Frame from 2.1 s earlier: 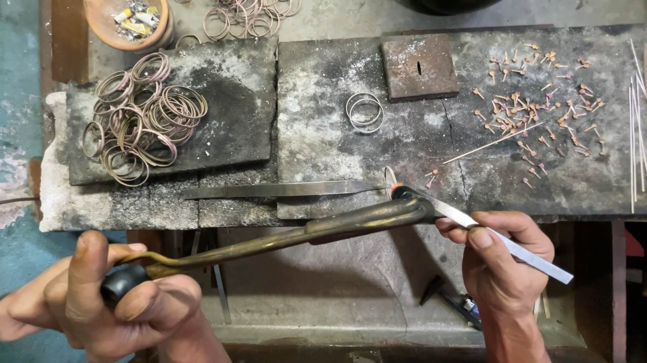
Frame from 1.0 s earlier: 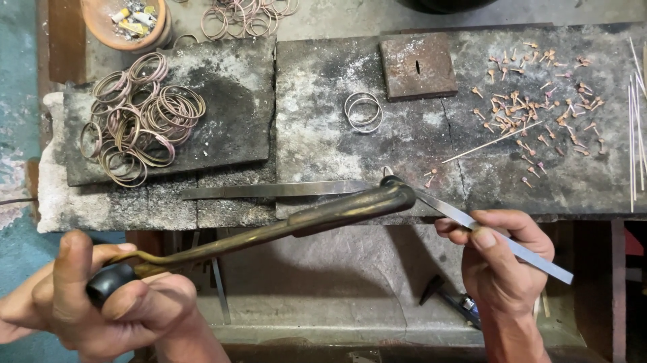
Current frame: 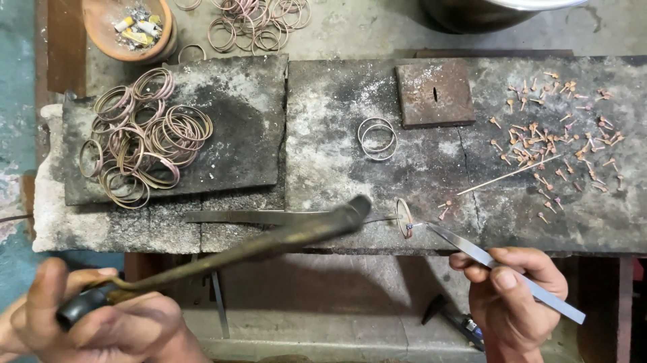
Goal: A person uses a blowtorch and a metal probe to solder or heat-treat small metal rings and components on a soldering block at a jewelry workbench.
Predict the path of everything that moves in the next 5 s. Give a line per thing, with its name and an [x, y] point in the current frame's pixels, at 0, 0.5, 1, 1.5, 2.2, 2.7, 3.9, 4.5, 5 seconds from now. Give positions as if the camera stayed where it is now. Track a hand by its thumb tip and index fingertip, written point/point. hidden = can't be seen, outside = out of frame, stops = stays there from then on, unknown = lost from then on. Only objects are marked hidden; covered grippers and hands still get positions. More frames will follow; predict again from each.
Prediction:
brass blowtorch: [222, 258] [278, 279] [274, 281] [276, 283] [278, 284] [277, 283] [265, 277] [281, 278] [278, 280]
left hand: [89, 324]/[51, 268] [128, 301]/[130, 285] [120, 327]/[92, 264] [121, 317]/[145, 314] [119, 326]/[149, 320] [119, 316]/[105, 278] [114, 333]/[74, 270] [133, 328]/[106, 272] [135, 337]/[99, 275]
right hand: [501, 277]/[501, 255] [494, 277]/[498, 255] [494, 276]/[498, 255] [493, 276]/[497, 254] [493, 276]/[497, 255] [494, 276]/[497, 254] [493, 278]/[497, 256] stops

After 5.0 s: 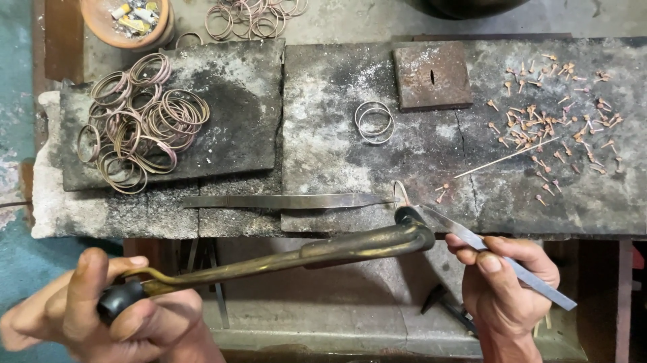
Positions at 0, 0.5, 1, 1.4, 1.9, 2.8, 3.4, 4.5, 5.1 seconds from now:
brass blowtorch: [275, 261] [281, 265] [281, 266] [279, 267] [279, 267] [247, 257] [231, 213] [181, 192] [167, 159]
left hand: [132, 313]/[96, 252] [133, 315]/[99, 253] [130, 311]/[96, 254] [128, 306]/[97, 257] [132, 313]/[110, 263] [117, 322]/[108, 299] [105, 284]/[82, 230] [74, 279]/[49, 221] [71, 258]/[63, 224]
right hand: [487, 261]/[496, 246] [486, 262]/[496, 246] [484, 263]/[495, 245] [485, 264]/[495, 246] [485, 264]/[495, 246] [484, 263]/[494, 247] [489, 244]/[478, 232] outside outside

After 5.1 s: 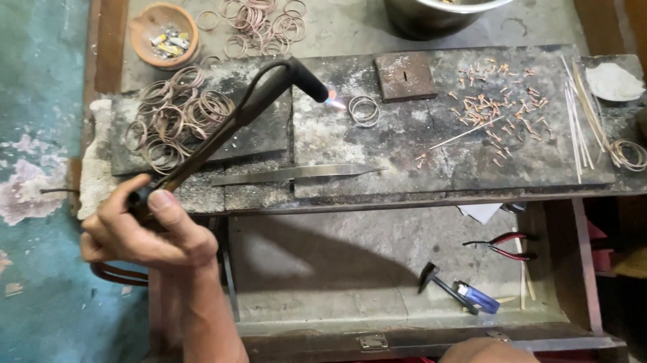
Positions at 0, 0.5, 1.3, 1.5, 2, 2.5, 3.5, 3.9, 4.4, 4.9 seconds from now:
brass blowtorch: [222, 133] [230, 137] [222, 126] [225, 124] [227, 126] [363, 98] [391, 104] stops
straight steel tweezers: hidden hidden [490, 149] [465, 123] [465, 124] [495, 204] [470, 203] [474, 205] [473, 203] [513, 220]
cross-locking steel tweezers: [297, 172] [297, 172] [297, 172] [297, 172] [297, 172] [313, 175] [311, 173] [311, 171] [311, 168] [311, 160]
thin metal ring: [365, 114] [365, 114] [365, 114] [365, 114] [365, 114] [402, 170] [388, 170] [387, 170] [388, 165] [392, 160]
left hand: [159, 197]/[144, 181] [160, 197]/[150, 182] [159, 193]/[147, 176] [158, 189]/[148, 175] [158, 187]/[145, 174] [322, 182]/[299, 159] [321, 182]/[315, 163] [323, 181]/[317, 166] [321, 182]/[314, 164] [339, 186]/[317, 161]
right hand: [278, 225]/[298, 241] [176, 230]/[236, 213] [448, 146]/[460, 123] [425, 123]/[427, 108] [427, 126]/[430, 113] [471, 191]/[470, 191] [455, 195]/[453, 196] [456, 196]/[453, 197] [456, 192]/[453, 194] [499, 211]/[502, 205]

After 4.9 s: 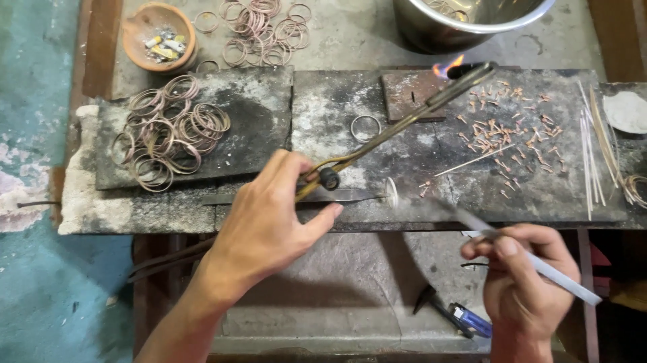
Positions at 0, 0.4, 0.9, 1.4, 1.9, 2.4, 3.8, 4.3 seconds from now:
brass blowtorch: [396, 128] [282, 117] [203, 173] [201, 179] [250, 210] [287, 226] stops
straight steel tweezers: [518, 251] [522, 239] [510, 237] [477, 245] [490, 251] [489, 241] stops
thin solder wire: [474, 160] [474, 160] [474, 160] [416, 175] hidden hidden hidden hidden
left hand: [336, 208]/[315, 180] [237, 217]/[192, 191] [137, 253]/[114, 228] [134, 250]/[114, 226] [139, 259]/[124, 227] [170, 273]/[149, 228] [178, 275]/[154, 228] [179, 271]/[155, 225]
right hand: [503, 240]/[506, 233] [522, 223]/[512, 217] [501, 222]/[498, 213] [467, 234]/[461, 225] [469, 235]/[482, 231] [478, 247]/[488, 231] [475, 250]/[485, 235] [475, 252]/[484, 236]

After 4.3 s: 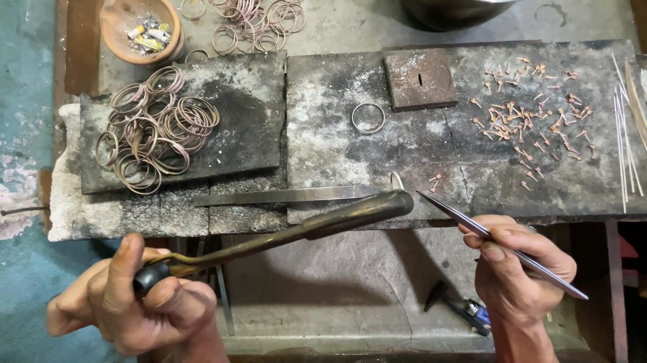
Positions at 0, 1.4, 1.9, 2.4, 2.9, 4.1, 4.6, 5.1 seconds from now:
brass blowtorch: [281, 237] [282, 236] [244, 206] [242, 206] [244, 207] [280, 233] [286, 238] [288, 242]
straight steel tweezers: [502, 245] [501, 246] [553, 238] [539, 268] [527, 255] [511, 254] [514, 250] [513, 241]
left hand: [157, 290]/[133, 238] [158, 286]/[137, 236] [137, 274]/[110, 229] [134, 275]/[110, 229] [137, 272]/[110, 228] [149, 284]/[132, 236] [161, 288]/[139, 236] [162, 290]/[142, 242]
right hand: [489, 254]/[499, 236] [483, 252]/[496, 235] [535, 217]/[545, 217] [505, 246]/[522, 237] [516, 246]/[518, 232] [495, 249]/[506, 239] [494, 248]/[504, 236] [500, 243]/[507, 228]

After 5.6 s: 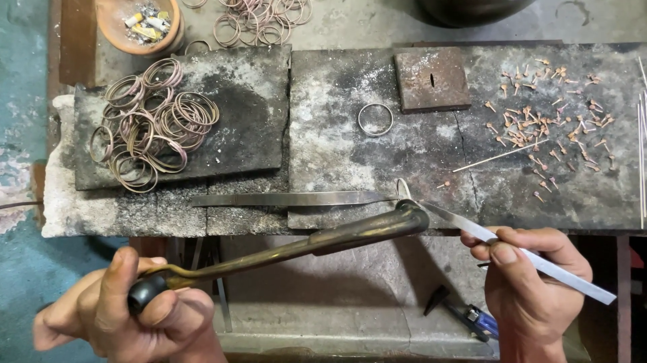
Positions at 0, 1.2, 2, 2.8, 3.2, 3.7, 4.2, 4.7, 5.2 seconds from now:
brass blowtorch: [285, 251] [285, 259] [286, 261] [284, 272] [284, 273] [284, 273] [250, 250] [248, 245] [218, 168]
straight steel tweezers: [518, 252] [515, 253] [515, 253] [514, 253] [514, 253] [513, 253] [513, 253] [516, 253] [503, 257]
left hand: [148, 308]/[130, 249] [143, 314]/[122, 255] [148, 314]/[121, 260] [149, 320]/[115, 270] [147, 313]/[109, 270] [146, 317]/[108, 271] [121, 328]/[79, 274] [131, 320]/[91, 265] [128, 250]/[89, 213]
right hand: [501, 252]/[509, 238] [498, 253]/[508, 239] [498, 253]/[508, 240] [496, 253]/[507, 240] [496, 254]/[507, 240] [496, 254]/[507, 241] [495, 254]/[507, 240] [507, 251]/[509, 236] [475, 248]/[495, 232]

